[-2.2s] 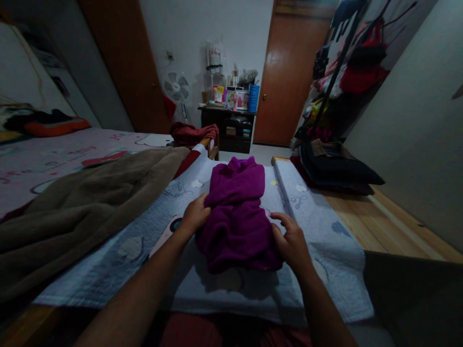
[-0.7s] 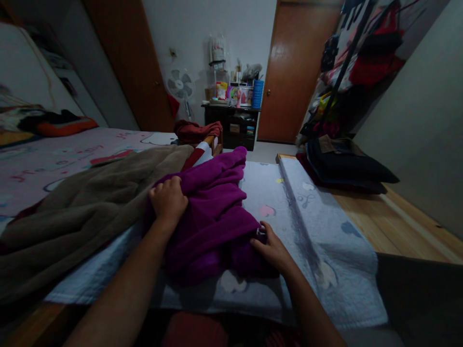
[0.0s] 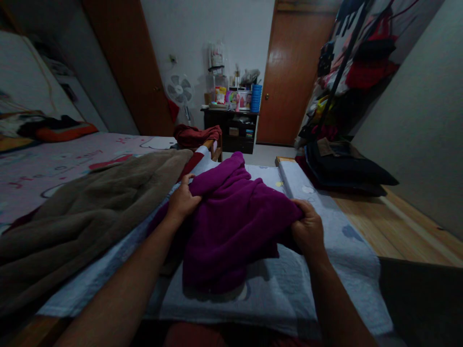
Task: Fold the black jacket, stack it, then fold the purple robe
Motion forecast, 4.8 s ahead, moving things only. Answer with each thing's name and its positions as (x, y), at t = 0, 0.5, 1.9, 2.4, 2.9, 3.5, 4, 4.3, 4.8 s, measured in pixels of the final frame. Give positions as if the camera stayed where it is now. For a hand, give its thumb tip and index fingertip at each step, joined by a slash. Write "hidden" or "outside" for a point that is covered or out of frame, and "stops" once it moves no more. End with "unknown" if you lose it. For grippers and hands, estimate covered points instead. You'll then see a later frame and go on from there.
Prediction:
purple fleece robe: (230, 220) (231, 224) (229, 221) (232, 224) (237, 224) (245, 216) (244, 223) (243, 223) (242, 218)
left hand: (199, 195)/(194, 175) (204, 206)/(212, 192) (235, 253)/(239, 227) (230, 188)/(230, 182) (226, 179)/(218, 171) (221, 165)/(222, 152) (214, 182)/(213, 174) (218, 170)/(213, 171) (206, 175)/(211, 170)
right hand: (288, 212)/(285, 204) (294, 240)/(281, 234) (285, 239)/(289, 250) (298, 232)/(298, 239) (265, 207)/(261, 195) (291, 194)/(289, 187) (293, 191)/(291, 195) (269, 196)/(264, 190) (287, 211)/(278, 213)

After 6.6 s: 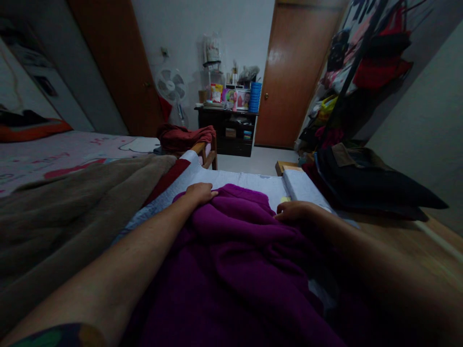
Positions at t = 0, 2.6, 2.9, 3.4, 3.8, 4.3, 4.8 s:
purple fleece robe: (235, 265) (243, 235) (242, 234) (239, 243) (239, 269) (238, 262) (243, 261)
left hand: (218, 193)/(211, 192) (226, 190)/(222, 183) (223, 193)/(220, 187) unknown
right hand: (276, 220)/(277, 219) (271, 190)/(271, 183) (285, 194)/(285, 183) (335, 259)/(332, 227) (368, 240)/(350, 231) (359, 272)/(346, 255) outside/(295, 306)

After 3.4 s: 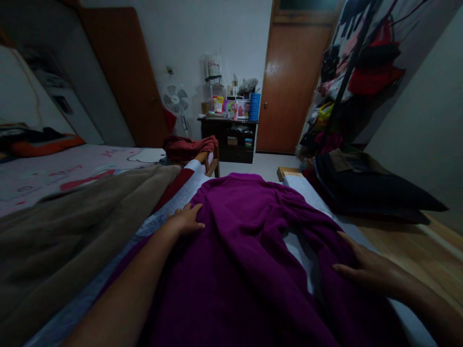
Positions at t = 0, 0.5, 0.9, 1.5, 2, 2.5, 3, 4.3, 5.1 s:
purple fleece robe: (242, 249) (242, 273) (241, 266) (245, 265) (255, 278) (245, 277) (248, 278) (245, 274) (258, 278)
right hand: (336, 264)/(332, 232) (366, 243)/(349, 235) (359, 275)/(346, 259) outside/(296, 310) (384, 332)/(367, 304) outside/(343, 333) outside outside/(361, 345) outside

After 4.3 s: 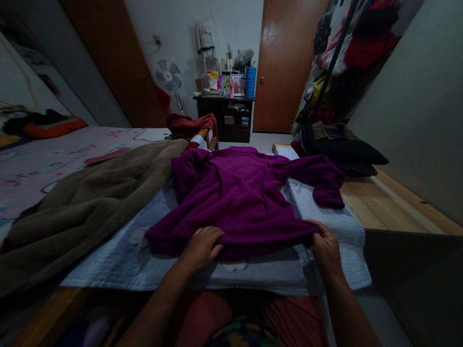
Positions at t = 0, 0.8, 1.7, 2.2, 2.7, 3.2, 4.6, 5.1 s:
purple fleece robe: (242, 198) (250, 197) (252, 202) (252, 203) (248, 202) stops
left hand: (219, 245)/(226, 234) (226, 249)/(240, 242) (192, 249)/(194, 220) (180, 233)/(180, 217) (162, 243)/(175, 222) (156, 242)/(165, 227) (245, 199)/(242, 185) (238, 193)/(233, 185)
right hand: (309, 229)/(304, 222) (343, 241)/(332, 225) (321, 228)/(322, 221) (244, 273)/(240, 244) (254, 260)/(245, 253) (250, 259)/(245, 257) (288, 167)/(288, 163) (295, 164)/(302, 154)

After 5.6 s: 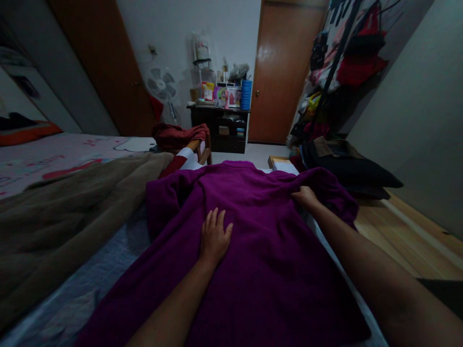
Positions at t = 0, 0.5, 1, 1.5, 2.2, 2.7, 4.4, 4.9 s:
purple fleece robe: (242, 236) (241, 237) (243, 237) (243, 239) (244, 241) (244, 240) (239, 228) (241, 226)
left hand: (229, 223)/(223, 211) (223, 225)/(215, 211) (237, 232)/(231, 216) (236, 231)/(231, 217) (232, 233)/(231, 221) (224, 245)/(218, 224) (174, 181)/(173, 176) (188, 188)/(183, 190)
right hand: (292, 192)/(294, 192) (295, 193)/(300, 193) (300, 197)/(304, 195) (299, 216)/(302, 205) (313, 229)/(312, 226) (299, 224)/(303, 207) unknown

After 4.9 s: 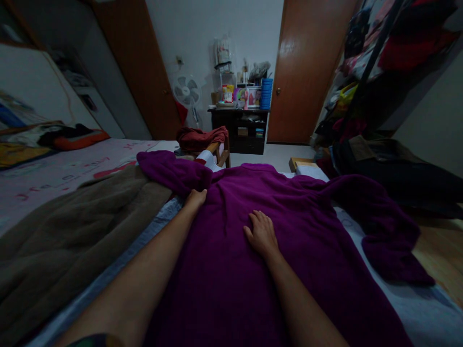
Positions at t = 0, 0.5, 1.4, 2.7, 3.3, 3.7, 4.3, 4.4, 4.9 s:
purple fleece robe: (259, 236) (260, 234) (262, 232) (257, 222) stops

